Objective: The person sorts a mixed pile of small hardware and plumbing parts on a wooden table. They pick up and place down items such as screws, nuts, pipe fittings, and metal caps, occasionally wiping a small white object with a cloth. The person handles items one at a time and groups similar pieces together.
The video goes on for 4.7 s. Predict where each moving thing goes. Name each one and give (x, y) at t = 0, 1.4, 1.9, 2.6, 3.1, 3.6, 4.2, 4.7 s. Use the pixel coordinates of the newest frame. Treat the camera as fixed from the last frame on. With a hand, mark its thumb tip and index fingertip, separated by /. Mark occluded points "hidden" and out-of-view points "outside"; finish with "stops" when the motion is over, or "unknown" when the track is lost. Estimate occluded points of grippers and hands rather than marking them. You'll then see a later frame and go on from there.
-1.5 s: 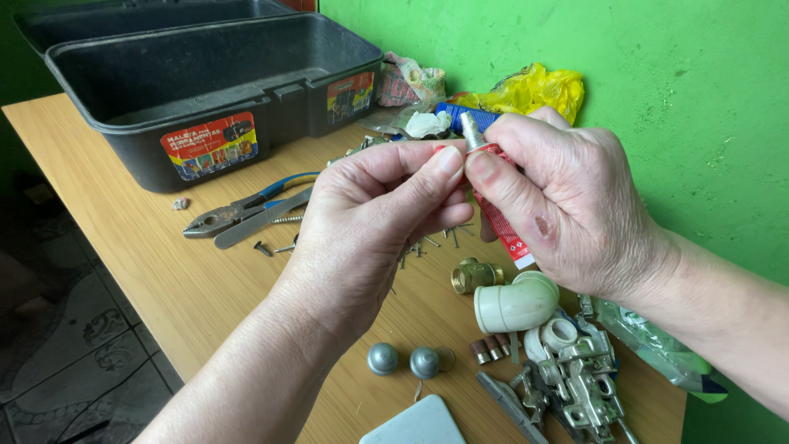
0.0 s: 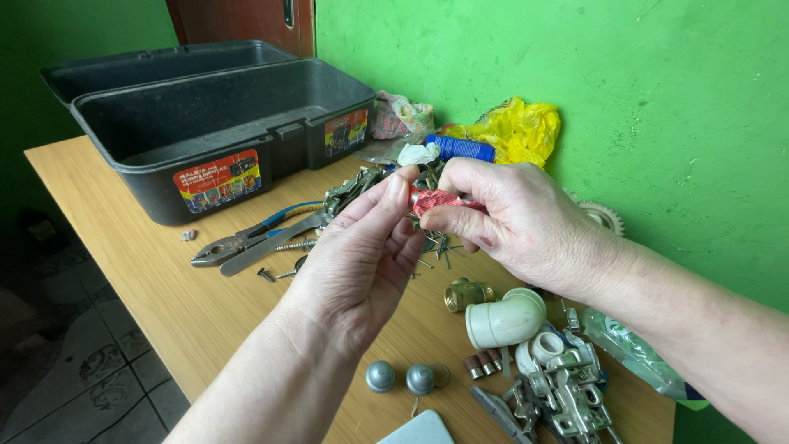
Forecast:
small red glue tube: (441, 202) (516, 231) (514, 235) (504, 236) (504, 236) (504, 236) (504, 236) hidden
knotted white plastic bag of small hardware: (418, 154) (418, 154) (418, 154) (418, 154) (418, 154) (421, 118) (409, 185) (412, 184)
left hand: (390, 176)/(409, 166) (505, 371)/(508, 285) (492, 360)/(491, 275) (366, 301)/(359, 297) (362, 308)/(353, 313) (363, 307)/(354, 315) (402, 173)/(415, 174) (399, 193)/(407, 180)
right hand: (425, 215)/(450, 217) (531, 231)/(532, 222) (516, 241)/(517, 221) (427, 147)/(435, 140) (428, 128)/(430, 122) (435, 110)/(436, 104) (438, 189)/(425, 172) (435, 177)/(417, 175)

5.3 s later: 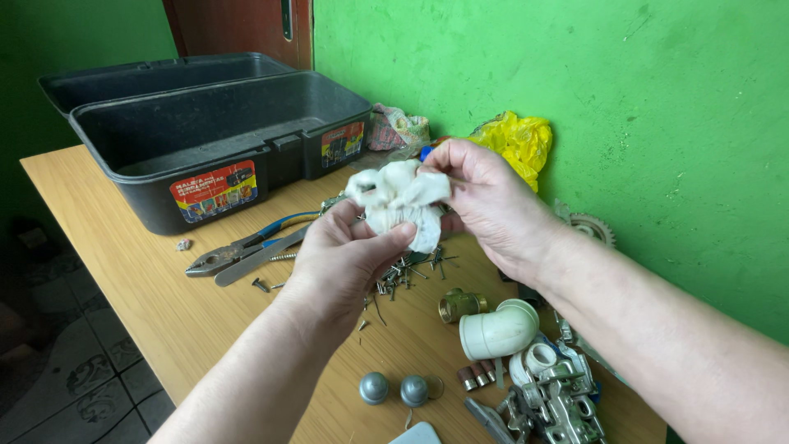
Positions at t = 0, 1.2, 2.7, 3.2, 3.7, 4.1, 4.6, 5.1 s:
knotted white plastic bag of small hardware: (401, 201) (388, 202) (390, 200) (404, 204) (423, 209) (407, 201) (380, 206) (410, 211)
left hand: (409, 226)/(398, 198) (400, 224)/(384, 190) (390, 197)/(381, 199) (421, 213)/(388, 222) (422, 218)/(419, 226) (401, 199)/(412, 198) (351, 179)/(377, 184) (378, 187)/(396, 204)
right hand: (421, 168)/(411, 173) (423, 201)/(423, 192) (415, 205)/(409, 193) (423, 195)/(422, 191) (429, 178)/(425, 184) (410, 191)/(410, 176) (408, 229)/(411, 218) (412, 203)/(413, 190)

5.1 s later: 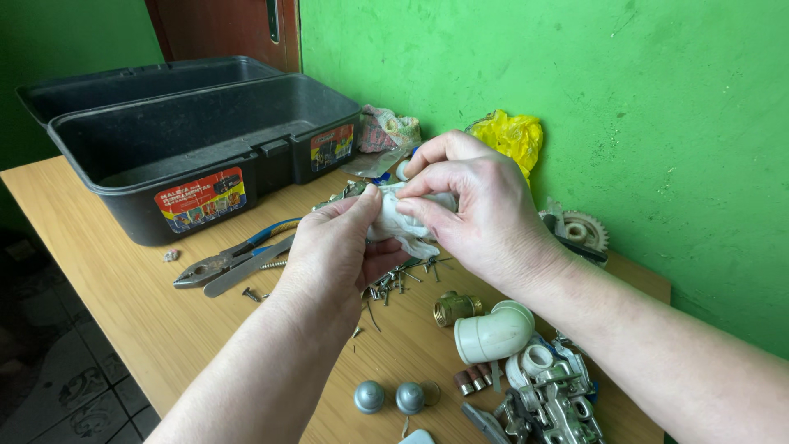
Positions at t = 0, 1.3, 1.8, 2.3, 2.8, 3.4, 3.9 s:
knotted white plastic bag of small hardware: (403, 216) (447, 180) (428, 201) (419, 203) (408, 197) (417, 209) (423, 183)
left hand: (371, 191)/(390, 208) (419, 183)/(413, 194) (409, 182)/(408, 196) (403, 180)/(396, 183) (390, 174)/(394, 185) (415, 198)/(396, 199) (411, 190)/(400, 205)
right hand: (405, 207)/(406, 194) (461, 129)/(452, 140) (426, 154)/(413, 161) (433, 181)/(435, 173) (428, 178)/(420, 165) (423, 194)/(419, 181) (444, 159)/(434, 155)

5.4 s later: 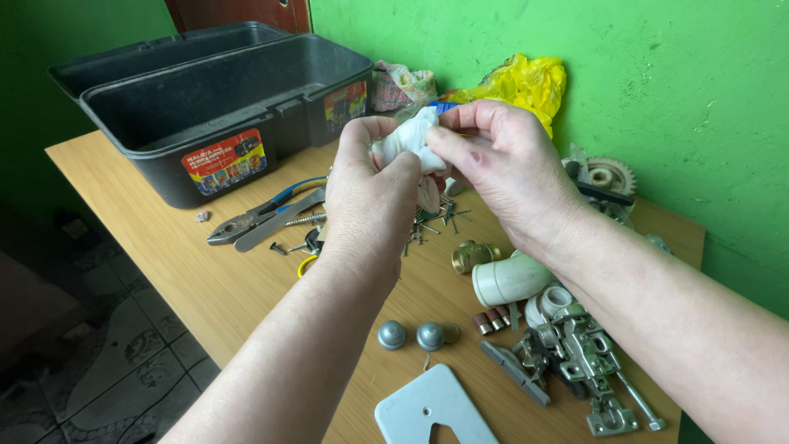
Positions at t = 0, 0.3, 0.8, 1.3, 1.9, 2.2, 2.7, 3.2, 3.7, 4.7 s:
knotted white plastic bag of small hardware: (412, 143) (414, 148) (415, 170) (420, 178) (429, 155) (443, 155) (428, 158) (448, 173) (452, 173) (436, 159)
left hand: (411, 164)/(399, 125) (390, 157)/(407, 149) (383, 157)/(394, 163) (422, 181)/(408, 169) (425, 155)/(426, 154) (434, 161)/(426, 174) (412, 146)/(402, 180) (420, 161)/(422, 158) (431, 188)/(414, 187) (412, 141)/(398, 140)
right hand: (438, 128)/(430, 135) (448, 128)/(441, 127) (427, 147)/(423, 148) (435, 137)/(429, 142) (427, 108)/(417, 127) (433, 99)/(425, 120) (432, 99)/(417, 102) (435, 144)/(433, 143) (447, 134)/(450, 131) (431, 126)/(417, 121)

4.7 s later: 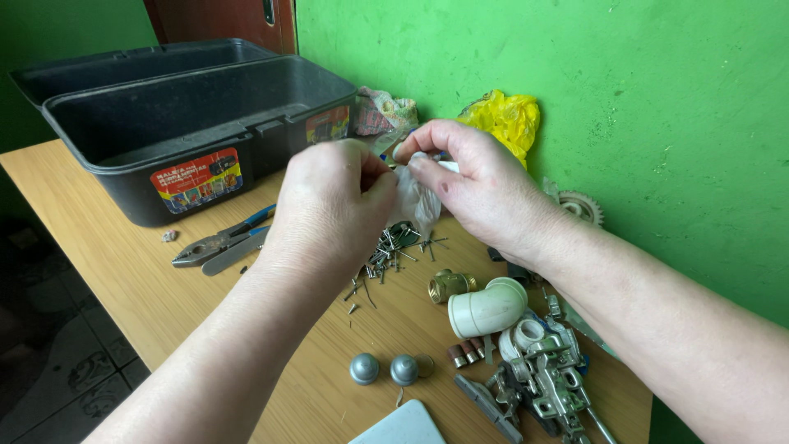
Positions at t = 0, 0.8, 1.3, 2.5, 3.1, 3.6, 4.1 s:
knotted white plastic bag of small hardware: (417, 197) (425, 185) (402, 165) (408, 200) (402, 217) (409, 267) (423, 285)
left hand: (394, 179)/(380, 176) (404, 164)/(394, 180) (375, 160)/(384, 193) (386, 182)/(415, 183) (357, 195)/(397, 196) (366, 260)/(409, 246) (388, 281)/(423, 269)
right hand: (412, 165)/(398, 159) (417, 161)/(419, 149) (410, 135)/(405, 135) (400, 162)/(408, 167) (406, 181)/(403, 185) (418, 232)/(413, 235) (431, 258)/(424, 250)

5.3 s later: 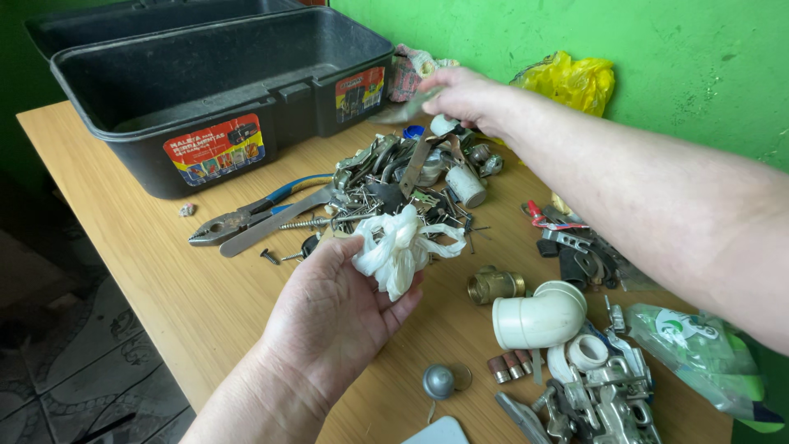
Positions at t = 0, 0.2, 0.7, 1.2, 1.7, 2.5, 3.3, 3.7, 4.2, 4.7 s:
knotted white plastic bag of small hardware: (397, 247) (391, 245) (400, 244) (404, 243) (405, 245) (339, 206) (369, 334) (390, 319) outside (576, 257)
clear plastic packet with printed label: hidden hidden hidden (421, 101) (454, 82) (471, 214) (533, 192) (411, 136) (405, 167) (405, 167)
left hand: (357, 232)/(400, 227) (351, 236)/(394, 226) (362, 235)/(401, 224) (365, 235)/(406, 226) (364, 230)/(408, 225) (398, 224)/(377, 192) (394, 370)/(380, 309) (403, 363)/(388, 281) outside/(465, 391) outside/(459, 368)
right hand: (425, 111)/(419, 92) (433, 113)/(427, 101) (447, 143)/(430, 140) (451, 93)/(448, 81) (512, 82)/(514, 95) (495, 266)/(511, 252) (563, 226)/(562, 217) (451, 141)/(471, 128) outside/(437, 385) (590, 246)/(575, 224)

